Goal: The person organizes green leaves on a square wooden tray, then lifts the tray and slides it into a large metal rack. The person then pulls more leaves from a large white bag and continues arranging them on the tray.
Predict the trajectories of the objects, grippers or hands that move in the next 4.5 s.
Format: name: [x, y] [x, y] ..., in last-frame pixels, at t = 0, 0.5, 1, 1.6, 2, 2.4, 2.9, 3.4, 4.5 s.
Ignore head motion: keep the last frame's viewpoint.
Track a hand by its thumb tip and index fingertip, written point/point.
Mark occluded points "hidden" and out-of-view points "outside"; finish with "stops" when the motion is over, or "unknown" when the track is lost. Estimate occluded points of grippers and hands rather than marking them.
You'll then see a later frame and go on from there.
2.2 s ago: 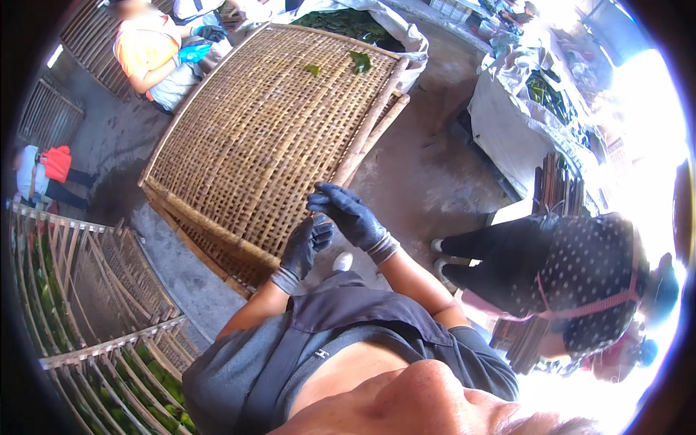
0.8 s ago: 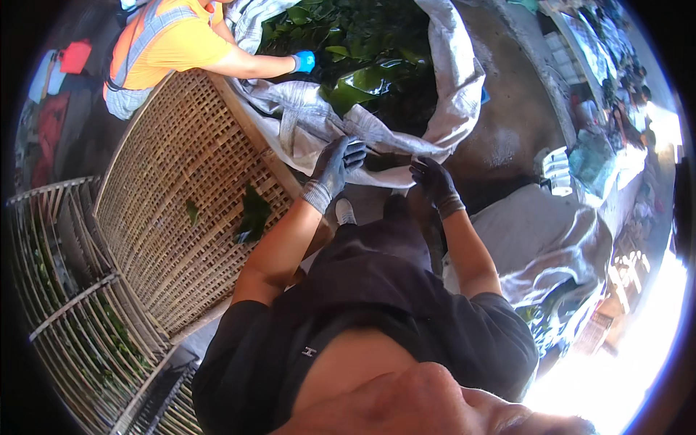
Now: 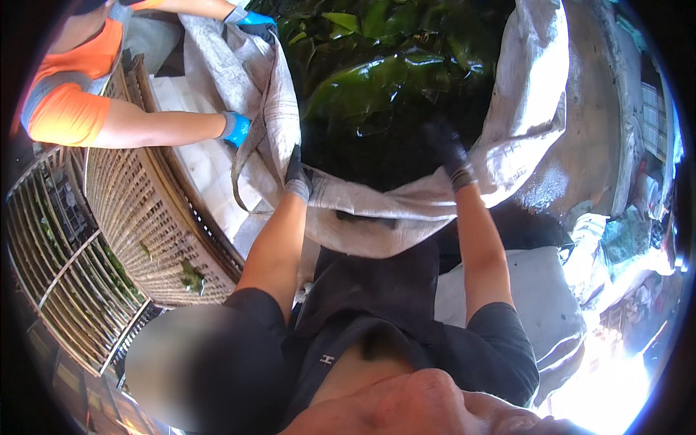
bunch of wet green leaves: hidden hidden hidden hidden hidden [358, 145] [355, 159] [345, 160] [218, 226]
left hand: [301, 145]/[311, 146] [340, 109]/[326, 101] [365, 87]/[368, 80] [323, 147]/[328, 145] [331, 168]/[334, 153] [347, 167]/[354, 165] [327, 169]/[342, 168] [351, 182]/[361, 177] [203, 277]/[218, 252]
right hand: [428, 147]/[428, 132] [396, 94]/[402, 80] [415, 97]/[422, 82] [397, 134]/[396, 109] [378, 160]/[377, 141] [363, 162]/[367, 147] [385, 153]/[390, 135] [362, 175]/[361, 162] [219, 317]/[208, 283]

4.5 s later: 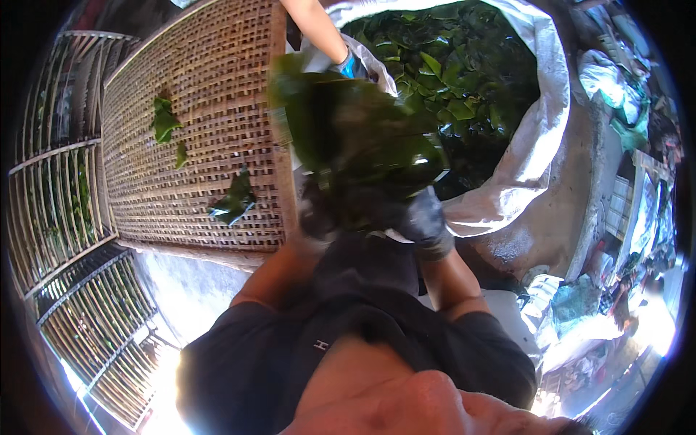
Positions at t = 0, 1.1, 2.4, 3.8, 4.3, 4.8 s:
large white woven bag: [457, 109] [429, 134] [415, 155] [424, 165] [406, 166] [409, 171]
bunch of wet green leaves: [359, 141] [146, 133] stops
left hand: [313, 179]/[348, 162] [409, 169]/[391, 161] [336, 198]/[338, 197] [391, 244]/[389, 233] [394, 197]/[389, 197] [376, 182]/[368, 179]
right hand: [365, 202]/[364, 169] [389, 209]/[394, 206] [356, 248]/[356, 240] [407, 246]/[407, 241] [431, 212]/[433, 204] [430, 170]/[441, 158]

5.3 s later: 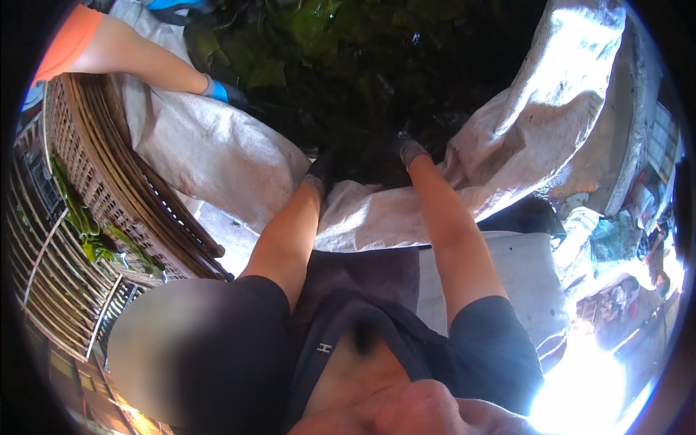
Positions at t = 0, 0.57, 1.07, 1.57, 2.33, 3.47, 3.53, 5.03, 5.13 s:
bunch of wet green leaves: [357, 136] [342, 146] [331, 151] [326, 153] [128, 235] [117, 232] [122, 220] [105, 251] [105, 251]
squarish green leaf: hidden hidden hidden hidden hidden hidden hidden [93, 294] [97, 280]
left hand: [338, 135]/[352, 135] [349, 169]/[351, 159] [330, 158]/[339, 148] [313, 169]/[335, 138] [89, 259]/[93, 242] [132, 264]/[130, 254] [134, 266]/[132, 256] [92, 303]/[89, 292] [94, 302]/[91, 290]
right hand: [369, 151]/[380, 132] [338, 175]/[353, 162] [328, 178]/[339, 157] [293, 235]/[293, 203] [113, 218]/[107, 202] [135, 243]/[118, 236] [140, 232]/[124, 224] [105, 283]/[96, 279] [105, 283]/[97, 274]

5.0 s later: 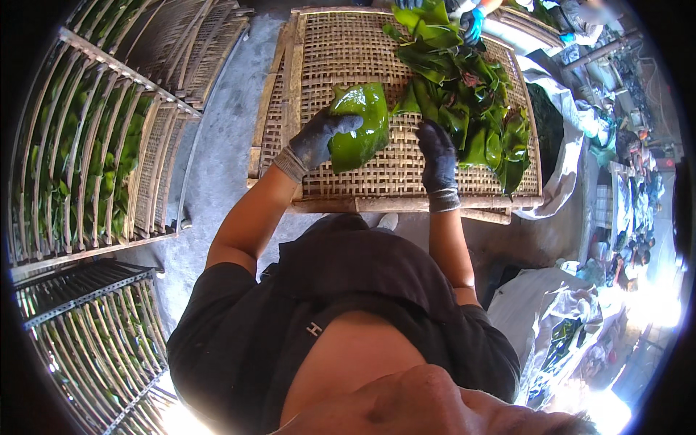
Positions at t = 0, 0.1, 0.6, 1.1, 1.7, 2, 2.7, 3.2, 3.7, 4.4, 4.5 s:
squarish green leaf: [360, 126] [358, 130] [391, 145] [339, 173] [337, 169] [327, 172] stops
broad green leaf: hidden hidden hidden hidden [418, 101] [401, 103] [401, 113] [364, 155] [385, 133] [337, 111] [337, 113]
left hand: [362, 127]/[369, 113] [361, 131]/[367, 119] [350, 136]/[355, 129] [322, 167]/[322, 154] [327, 162]/[321, 146] [392, 141]/[385, 130] [385, 96]/[389, 94] [356, 95]/[379, 92] [347, 94]/[353, 81] [319, 105]/[316, 113] [314, 109]/[310, 118]
right hand: [418, 142]/[420, 124] [401, 145]/[403, 124] [395, 152]/[391, 147] [360, 173]/[362, 165] [413, 122]/[429, 118] [404, 126]/[408, 123] [407, 134]/[420, 106] [415, 111]/[412, 99] [409, 125]/[406, 113] [361, 106]/[366, 101] [356, 107]/[364, 101]

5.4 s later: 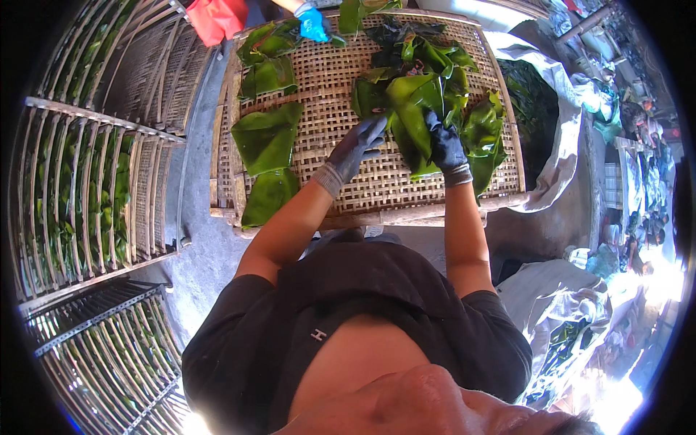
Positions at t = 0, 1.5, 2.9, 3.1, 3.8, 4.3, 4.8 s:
glossy green leaf: [413, 114] [336, 177] [340, 186] stops
folded green leaf: hidden hidden hidden [450, 144] [440, 143] [423, 137] [451, 138]
left hand: [376, 132]/[382, 123] [323, 178]/[328, 171] [329, 200]/[319, 183] [357, 185]/[352, 171] [437, 158]/[436, 141] [413, 125]/[403, 120] [433, 129]/[459, 91]
right hand: [428, 138]/[423, 115] [389, 191]/[382, 172] [424, 153]/[441, 134] [454, 147]/[455, 132] [439, 174]/[444, 143] [430, 140]/[435, 133] [466, 118]/[451, 91]

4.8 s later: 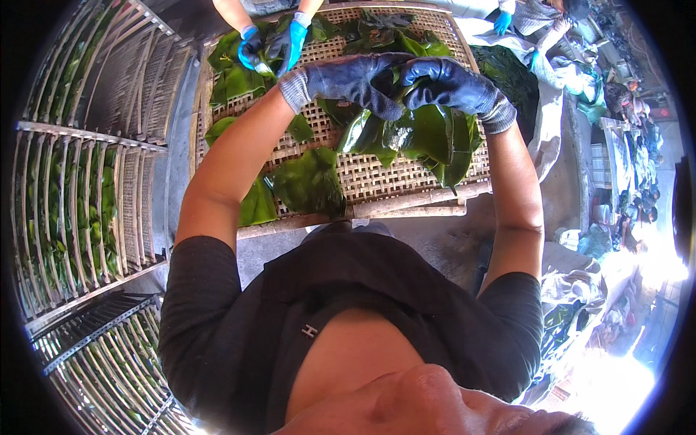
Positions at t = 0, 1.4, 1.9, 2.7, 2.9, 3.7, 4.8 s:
folded green leaf: [402, 125] [324, 128] [294, 135] [307, 127] stops
light green leaf: hidden hidden hidden hidden hidden [428, 130] [368, 170]
left hand: [391, 119]/[417, 77] [318, 115]/[339, 103] [277, 120]/[279, 112] [287, 125]/[276, 109] [293, 134]/[281, 115] [417, 148]/[415, 134] [335, 177]/[331, 164]
right hand: [427, 104]/[411, 78] [357, 96]/[345, 95] [332, 112]/[331, 106] [347, 113]/[358, 100] [375, 128]/[378, 104] [441, 111]/[432, 100] [380, 178]/[371, 167]

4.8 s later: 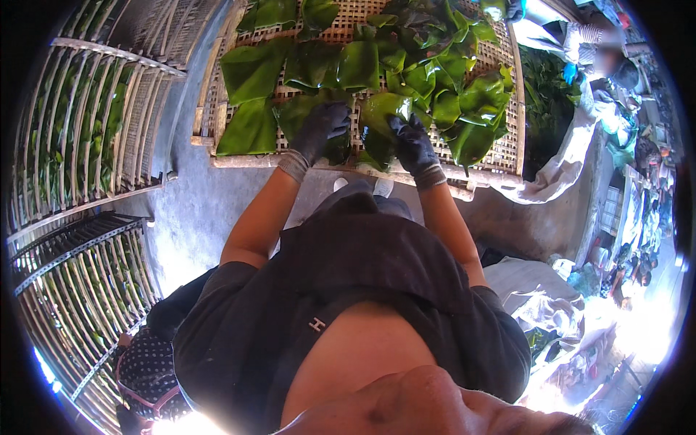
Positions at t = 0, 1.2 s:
left hand: [347, 116]/[347, 104] [371, 149]/[377, 126]
right hand: [394, 136]/[388, 123] [413, 129]/[421, 113]

